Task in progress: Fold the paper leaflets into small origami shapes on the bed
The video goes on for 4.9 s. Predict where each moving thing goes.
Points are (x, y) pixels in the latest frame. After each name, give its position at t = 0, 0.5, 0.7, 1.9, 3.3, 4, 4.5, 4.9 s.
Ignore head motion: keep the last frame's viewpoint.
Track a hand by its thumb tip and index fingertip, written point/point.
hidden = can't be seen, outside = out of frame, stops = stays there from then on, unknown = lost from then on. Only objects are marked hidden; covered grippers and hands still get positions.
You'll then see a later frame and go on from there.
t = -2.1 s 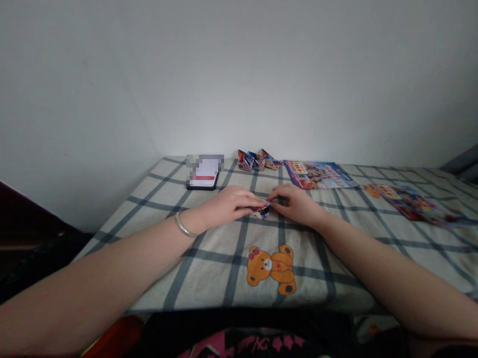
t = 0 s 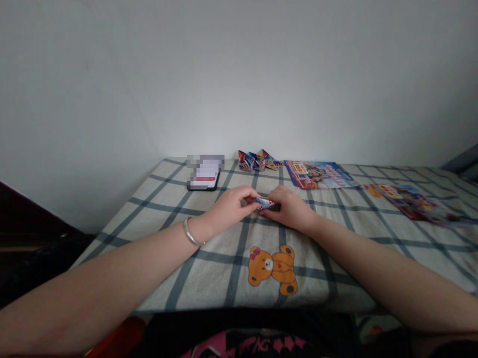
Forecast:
left hand: (257, 205)/(260, 204) (261, 207)/(255, 207) (259, 206)/(249, 207) (261, 208)/(254, 209) (257, 202)/(253, 207) (257, 201)/(254, 204) (260, 205)/(252, 207) (259, 202)/(256, 204)
right hand: (261, 212)/(268, 211) (264, 207)/(268, 207) (264, 206)/(269, 207) (265, 206)/(267, 206) (270, 203)/(272, 206) (267, 206)/(271, 207) stops

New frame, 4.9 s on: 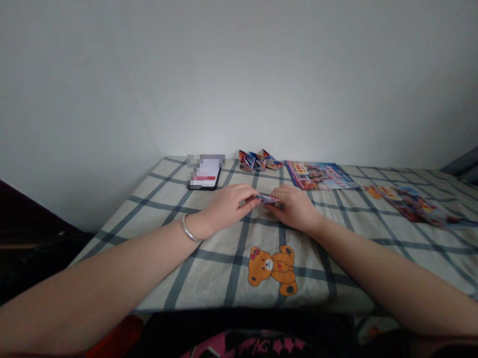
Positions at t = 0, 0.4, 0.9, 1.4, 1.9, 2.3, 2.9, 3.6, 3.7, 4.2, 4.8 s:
left hand: (260, 202)/(256, 204) (258, 202)/(251, 204) (261, 203)/(259, 202) (261, 204)/(259, 206) (256, 200)/(258, 201) (250, 195)/(252, 195) (250, 198)/(255, 204) (252, 198)/(246, 202) stops
right hand: (267, 206)/(270, 209) (267, 203)/(267, 200) (266, 203)/(266, 203) (265, 205)/(266, 208) (267, 202)/(267, 203) (270, 196)/(274, 201) (272, 199)/(266, 202) (274, 198)/(280, 202) (276, 197)/(282, 203) (275, 196)/(285, 202) (273, 201)/(281, 201)

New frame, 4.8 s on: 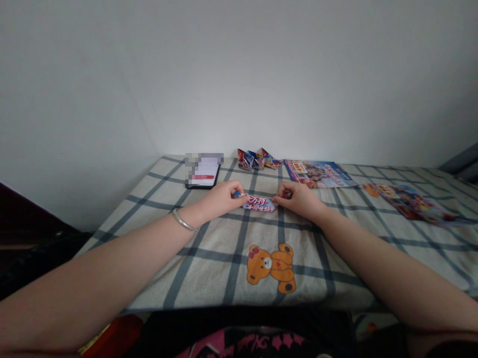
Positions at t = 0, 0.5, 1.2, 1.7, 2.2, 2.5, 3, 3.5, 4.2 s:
left hand: (248, 199)/(243, 198) (255, 208)/(251, 204) (256, 208)/(256, 203) (257, 209)/(257, 205) (254, 208)/(252, 208) (246, 206)/(250, 204) (237, 202)/(248, 203) (252, 218)/(254, 198) (247, 206)/(250, 209)
right hand: (272, 199)/(280, 200) (264, 209)/(268, 208) (265, 206)/(268, 206) (264, 207)/(267, 205) (266, 205)/(268, 206) (274, 203)/(272, 203) (279, 201)/(275, 203) (277, 192)/(275, 198) (269, 208)/(259, 209)

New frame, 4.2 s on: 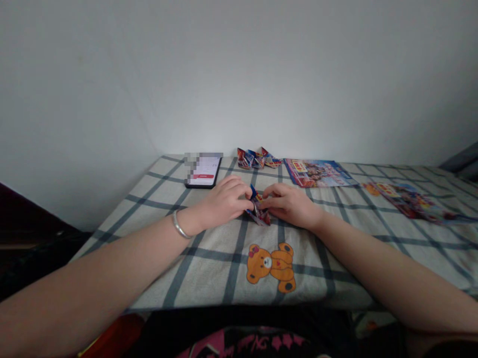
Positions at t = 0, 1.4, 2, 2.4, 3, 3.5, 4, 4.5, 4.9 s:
colorful origami paper boat: (258, 207) (257, 207) (258, 204) (257, 200) (244, 173) (233, 159) stops
left hand: (246, 205)/(250, 209) (245, 207)/(251, 212) (236, 196)/(250, 194) (236, 196)/(249, 192) (243, 209)/(251, 212) stops
right hand: (269, 207)/(259, 208) (272, 208)/(261, 211) (275, 198)/(270, 198) (267, 214)/(266, 210) (255, 174)/(257, 176) (236, 158)/(239, 159) (235, 157)/(239, 159) (269, 154)/(268, 154) (290, 180)/(292, 175)

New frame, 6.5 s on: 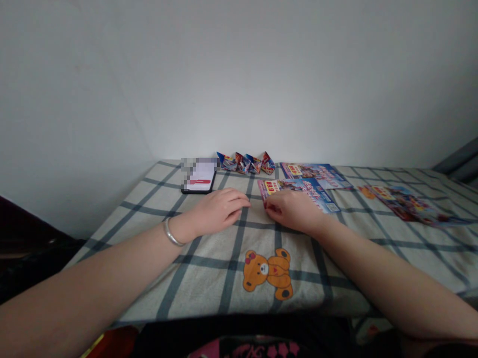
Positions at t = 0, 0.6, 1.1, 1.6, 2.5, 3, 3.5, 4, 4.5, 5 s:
colorful leaflet with white back: (297, 194) (265, 197) (260, 205) (257, 209) (244, 210) (242, 207) (245, 218) (248, 215) (254, 210) (253, 209)
left hand: (240, 210)/(250, 207) (243, 214)/(250, 200) (244, 221)/(248, 210) (245, 216)/(253, 201) (243, 212)/(237, 191) (245, 209)/(238, 190) (247, 209)/(248, 204) (248, 210)/(252, 202) (245, 217)/(253, 201) (245, 215)/(250, 204)
right hand: (270, 209)/(269, 212) (257, 232)/(253, 233) (273, 197)/(275, 186) (269, 202)/(271, 184) (273, 242)/(254, 211) (271, 222)/(258, 221) (266, 228)/(265, 229) (260, 215)/(271, 216) (263, 204)/(274, 207) (264, 202)/(268, 199)

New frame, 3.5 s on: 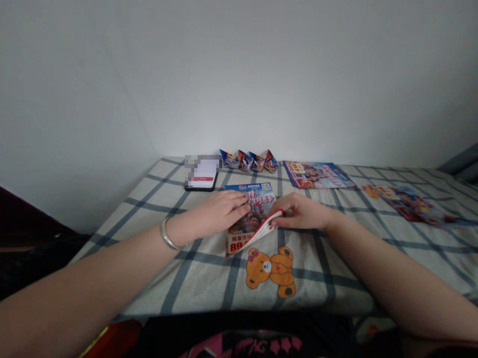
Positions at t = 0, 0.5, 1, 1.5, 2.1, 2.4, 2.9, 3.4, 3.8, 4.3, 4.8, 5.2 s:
colorful leaflet with white back: (252, 215) (254, 212) (259, 207) (258, 206) (259, 206) (259, 207) (260, 208) (262, 209) (262, 210) (261, 207) stops
left hand: (251, 206)/(251, 202) (252, 208)/(256, 200) (249, 214)/(257, 199) (248, 213)/(254, 202) (246, 213)/(248, 191) (245, 213)/(247, 191) (242, 207)/(246, 185) (240, 199)/(244, 183) (239, 200)/(244, 188) (238, 195)/(241, 190) stops
right hand: (271, 226)/(269, 227) (263, 213)/(274, 215) (267, 202)/(277, 205) (267, 200)/(272, 197) (271, 203)/(268, 188) (272, 203)/(268, 181) (271, 202)/(271, 190) (273, 197)/(272, 189) (274, 196)/(272, 189) (277, 194)/(274, 188) (277, 193)/(277, 187) (278, 194)/(278, 190)

